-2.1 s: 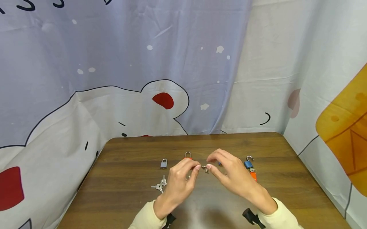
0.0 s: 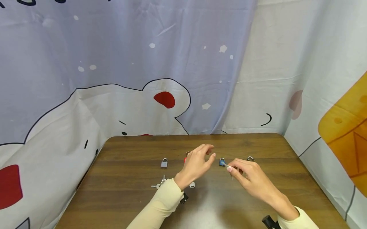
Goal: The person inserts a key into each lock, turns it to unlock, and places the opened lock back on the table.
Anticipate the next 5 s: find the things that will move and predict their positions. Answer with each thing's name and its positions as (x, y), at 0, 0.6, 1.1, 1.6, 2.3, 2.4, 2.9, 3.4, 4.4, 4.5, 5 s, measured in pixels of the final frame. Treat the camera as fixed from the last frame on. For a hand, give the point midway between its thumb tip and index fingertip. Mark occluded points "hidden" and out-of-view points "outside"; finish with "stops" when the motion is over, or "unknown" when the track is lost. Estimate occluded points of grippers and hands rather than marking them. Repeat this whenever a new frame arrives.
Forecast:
small silver keys on a ring: (228, 167) (235, 170) (238, 171) (240, 172) (239, 173) (239, 173) (240, 172) (237, 168) (227, 164) (225, 164) (215, 164)
small blue padlock: (222, 163) (222, 163) (222, 163) (225, 161) (226, 163) (226, 163) (226, 159) (222, 155) (214, 147) stops
left hand: (212, 150) (217, 148) (220, 152) (219, 161) (217, 164) (217, 164) (221, 160) (218, 156) (207, 148) (206, 148) (201, 148)
right hand: (224, 169) (232, 172) (235, 172) (237, 173) (235, 174) (235, 174) (236, 173) (234, 170) (224, 166) (222, 166) (213, 165)

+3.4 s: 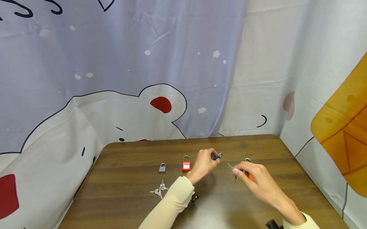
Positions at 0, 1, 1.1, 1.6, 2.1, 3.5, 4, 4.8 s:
small silver keys on a ring: (233, 169) (223, 166) (221, 166) (212, 166) (205, 167) (203, 169) stops
small blue padlock: (217, 156) (205, 149) (204, 149) (201, 149) (200, 152) (198, 158) stops
left hand: (215, 158) (204, 150) (202, 150) (197, 150) (195, 153) (193, 159) stops
right hand: (231, 172) (220, 168) (218, 168) (209, 167) (203, 168) (200, 169) stops

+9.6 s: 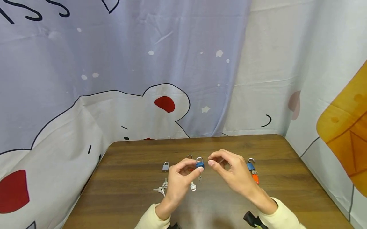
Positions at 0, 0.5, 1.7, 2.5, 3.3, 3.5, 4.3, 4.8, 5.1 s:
small silver keys on a ring: (200, 176) hidden hidden hidden hidden hidden (220, 174) stops
small blue padlock: (200, 164) (201, 169) (203, 173) (205, 175) (208, 165) (210, 162) (220, 166) stops
left hand: (200, 165) (200, 169) (199, 174) (201, 175) (207, 166) (209, 162) (217, 166) stops
right hand: (207, 160) (203, 165) (207, 171) (210, 174) (219, 161) (221, 166) (224, 175) (221, 182) (223, 182)

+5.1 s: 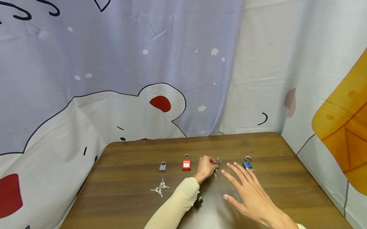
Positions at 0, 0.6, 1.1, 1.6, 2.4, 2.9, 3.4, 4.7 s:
left hand: (215, 164) (213, 162) (212, 157) (209, 155) (191, 155) (182, 160) (178, 164) (175, 171)
right hand: (220, 182) (220, 185) (220, 184) (220, 178) (206, 163) (198, 162) (192, 172) (190, 186)

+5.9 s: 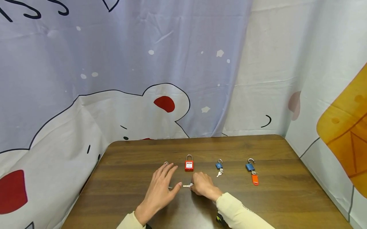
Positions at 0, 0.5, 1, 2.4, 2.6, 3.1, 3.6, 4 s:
single long silver key: (189, 186) (189, 185) (189, 186) (190, 186) (190, 184) (196, 176) (199, 168) (202, 166)
left hand: (178, 173) (178, 174) (178, 174) (177, 175) (177, 174) (178, 170) (187, 167) (193, 165)
right hand: (191, 186) (191, 186) (192, 187) (190, 186) (191, 185) (195, 176) (198, 169) (200, 167)

